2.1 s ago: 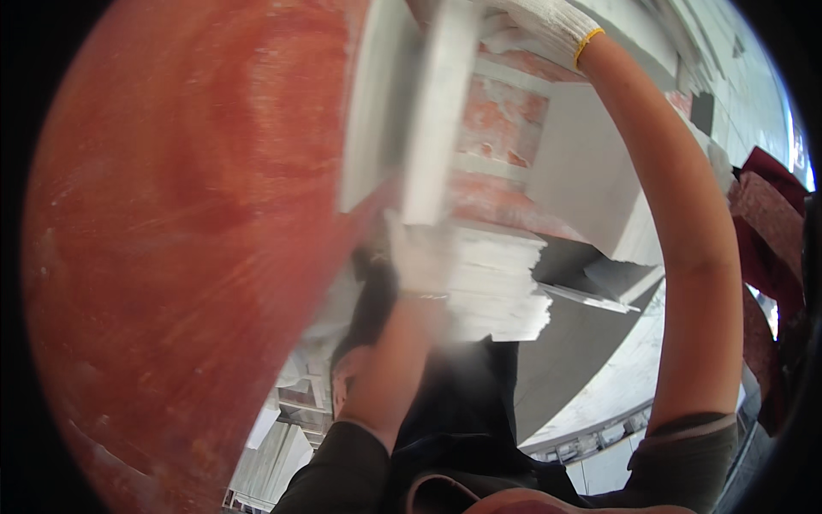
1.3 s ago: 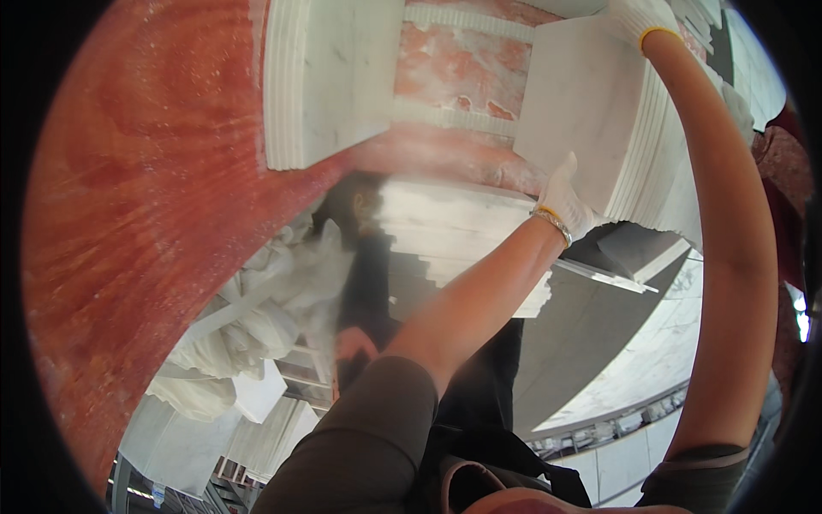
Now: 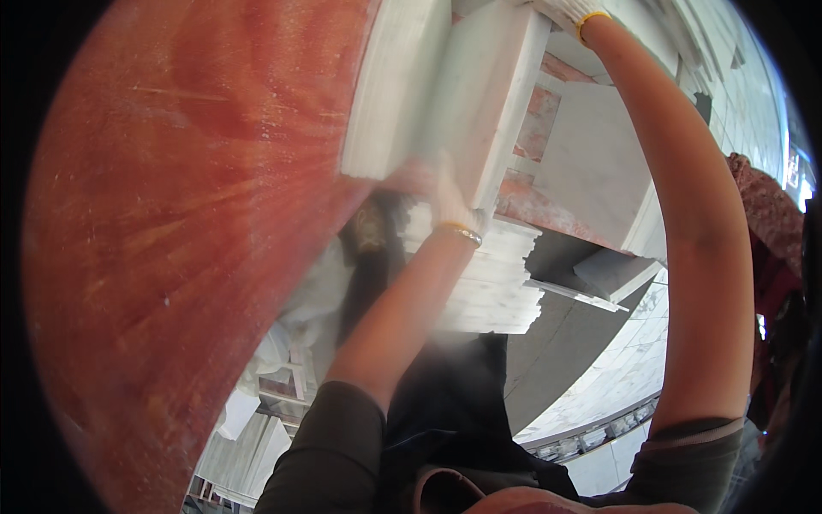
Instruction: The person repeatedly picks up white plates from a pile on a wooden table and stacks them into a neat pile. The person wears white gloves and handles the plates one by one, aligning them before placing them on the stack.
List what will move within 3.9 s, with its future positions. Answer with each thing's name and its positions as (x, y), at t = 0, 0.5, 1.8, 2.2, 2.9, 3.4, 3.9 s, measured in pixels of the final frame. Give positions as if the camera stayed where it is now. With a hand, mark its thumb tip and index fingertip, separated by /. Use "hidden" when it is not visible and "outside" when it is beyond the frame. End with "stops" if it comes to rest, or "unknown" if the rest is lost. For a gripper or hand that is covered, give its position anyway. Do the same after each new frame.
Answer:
bunch of white marble tiles: (485, 105) (442, 84) (437, 105) (437, 105) hidden hidden hidden
bunch of white marble tiles: (595, 161) (595, 161) (591, 165) (513, 126) (449, 98) stops
left hand: (440, 150)/(467, 145) (407, 185)/(442, 171) (554, 187)/(572, 193) (475, 164)/(499, 160) (440, 194)/(473, 189) (603, 199)/(619, 209) (588, 195)/(609, 201)
right hand: (513, 7)/(510, 6) (537, 20)/(532, 17) (617, 90)/(629, 84) (540, 34)/(559, 28) (561, 17)/(553, 31) (655, 100)/(661, 100) (638, 83)/(645, 74)

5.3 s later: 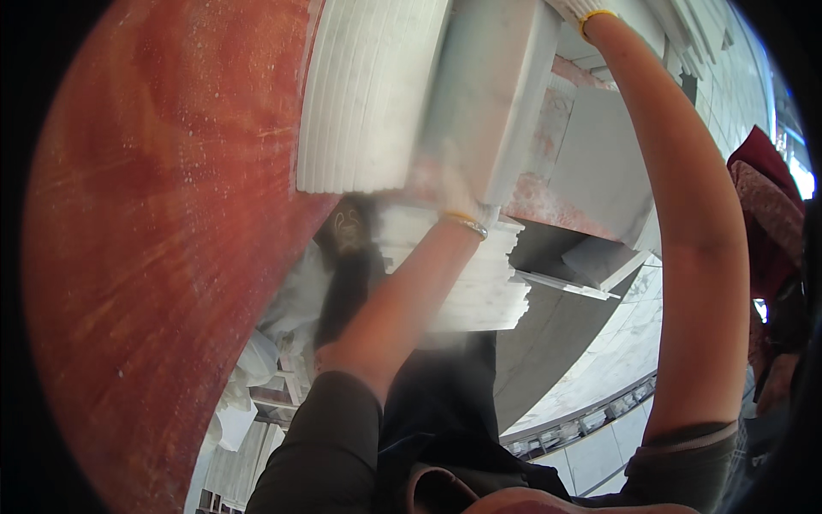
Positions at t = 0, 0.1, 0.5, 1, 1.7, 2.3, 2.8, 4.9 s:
bunch of white marble tiles: (488, 103) (489, 98) (461, 100) (447, 83) stops
white marble tile with gray streaks: (597, 161) (597, 161) (597, 161) (597, 161) (597, 161) (597, 161) (597, 161) (473, 93)
left hand: (440, 136)/(474, 126) (441, 133)/(474, 124) (448, 181)/(473, 179) (472, 180)/(430, 111) (432, 118)/(420, 58) (449, 121)/(430, 59) (429, 111)/(411, 63) (491, 159)/(455, 140)
right hand: outside outside outside (634, 184)/(663, 155) (624, 188)/(653, 165) (636, 186)/(661, 165) (633, 188)/(656, 165) (535, 21)/(530, 8)

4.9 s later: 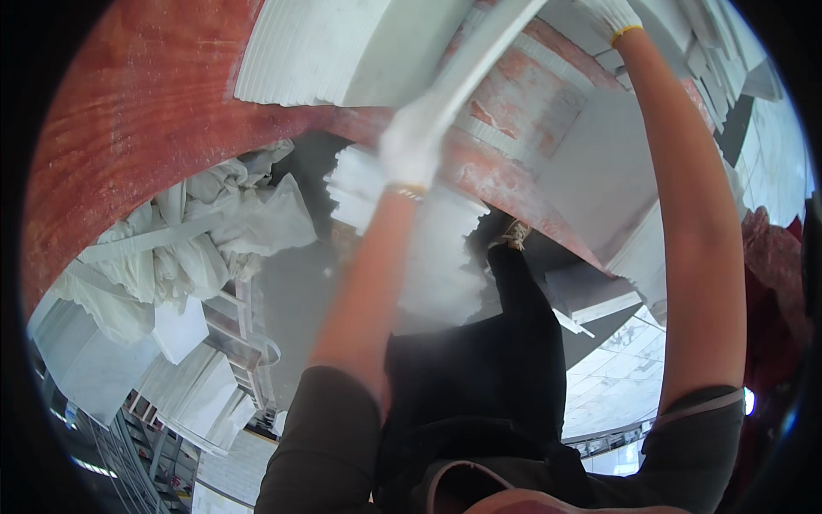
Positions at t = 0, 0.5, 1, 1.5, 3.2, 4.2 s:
white marble tile with gray streaks: (475, 64) (424, 202) (436, 319) (489, 381) (534, 314) (560, 318)
left hand: (451, 115)/(423, 92) (231, 171)/(268, 148) (277, 258)/(322, 239) (419, 432)/(442, 343) (273, 10)/outside (589, 254)/(575, 244)
right hand: outside (566, 36)/(522, 13) (576, 394)/(572, 337) (541, 497)/(574, 408) (552, 335)/(551, 332) (673, 109)/(678, 108)

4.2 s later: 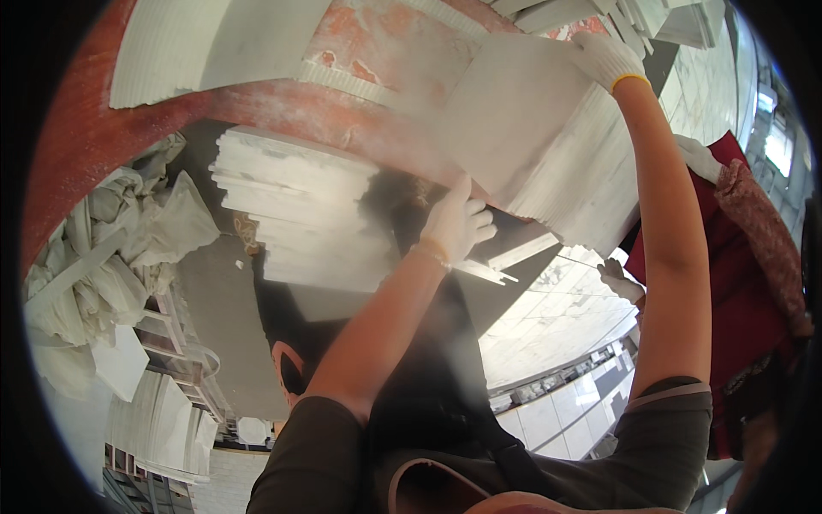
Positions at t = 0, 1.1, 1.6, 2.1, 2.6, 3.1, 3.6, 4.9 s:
bunch of white marble tiles: (511, 116) (491, 107) (431, 76) (371, 32) (351, 10) (298, 1) (295, 1) (411, 48)
left hand: (491, 200)/(476, 191) (448, 143)/(467, 146) (375, 129)/(394, 135) (304, 74)/(332, 82) (256, 93)/(261, 95) (267, 2)/outside (255, 5)/outside outside
right hand: (576, 48)/(583, 49) (540, 29)/(545, 27) outside outside outside outside outside (470, 43)/(456, 44)

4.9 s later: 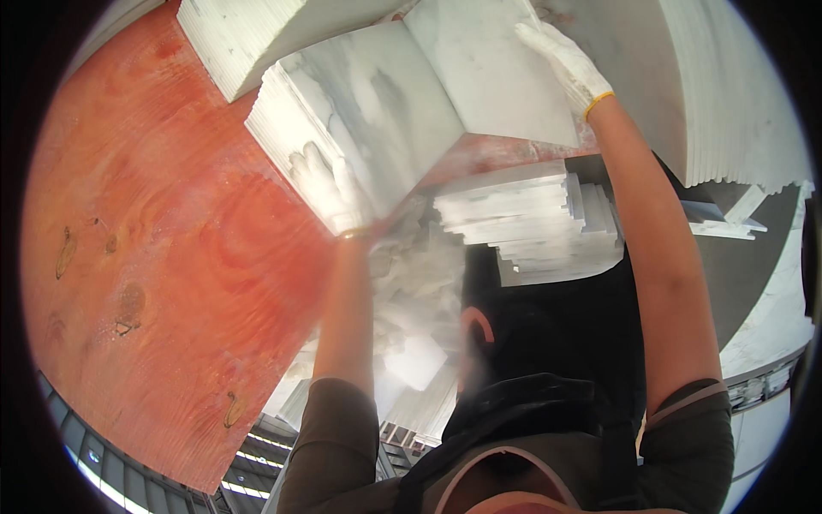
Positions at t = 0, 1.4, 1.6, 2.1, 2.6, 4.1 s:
bunch of white marble tiles: (491, 71) (482, 84) (480, 84) (483, 90) (475, 93) (440, 82)
white marble tile with dark blotch: (375, 113) (375, 113) (375, 113) (387, 118) (387, 121) (394, 103)
left hand: (341, 155)/(320, 150) (307, 63)/(284, 59) (310, 65)/(288, 68) (311, 64)/(300, 57) (314, 64)/(292, 62) (394, 125)/(373, 105)
right hand: (515, 30)/(524, 23) (494, 88)/(487, 51) (494, 90)/(487, 50) (500, 86)/(492, 42) (501, 91)/(487, 47) (453, 98)/(461, 83)

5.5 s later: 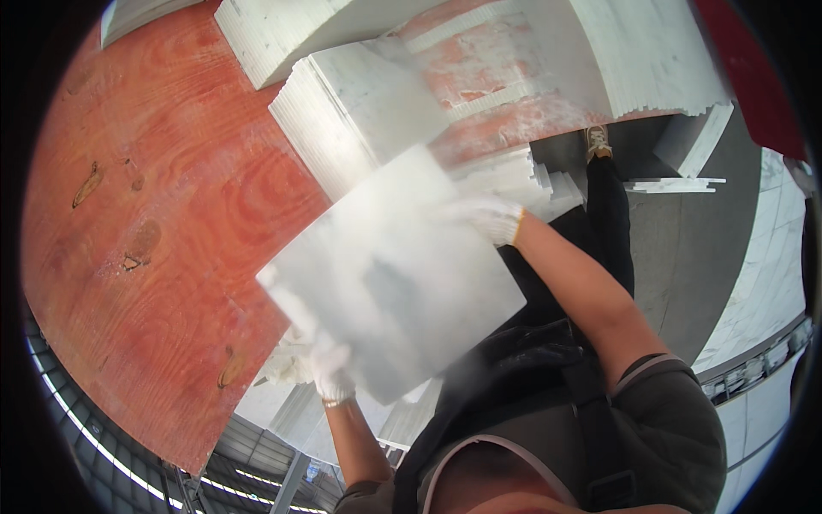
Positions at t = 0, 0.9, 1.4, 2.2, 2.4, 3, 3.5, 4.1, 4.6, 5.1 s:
bunch of white marble tiles: (383, 100) (383, 100) (383, 100) (383, 100) (383, 100) hidden hidden hidden (346, 126) (344, 125)
white marble tile with dark blotch: (392, 276) (552, 164) (528, 155) (477, 220) (453, 217) (397, 163) (386, 102) (380, 93) (381, 107) (398, 91)
left hand: (344, 348)/(333, 318) (445, 155)/(473, 154) (418, 183)/(442, 153) (412, 267)/(410, 235) (402, 274)/(398, 245) (373, 179)/(371, 161) (380, 101)/(371, 100) (390, 124)/(365, 112) (410, 177)/(429, 171) (412, 156)/(442, 133)
right hand: (430, 214)/(416, 209) (657, 113)/(637, 91) (619, 85)/(596, 72) (563, 79)/(519, 78) (528, 117)/(523, 92) (568, 202)/(557, 198) (583, 193)/(570, 193) (483, 112)/(487, 111) (323, 63)/(333, 41) (339, 49)/(344, 31)

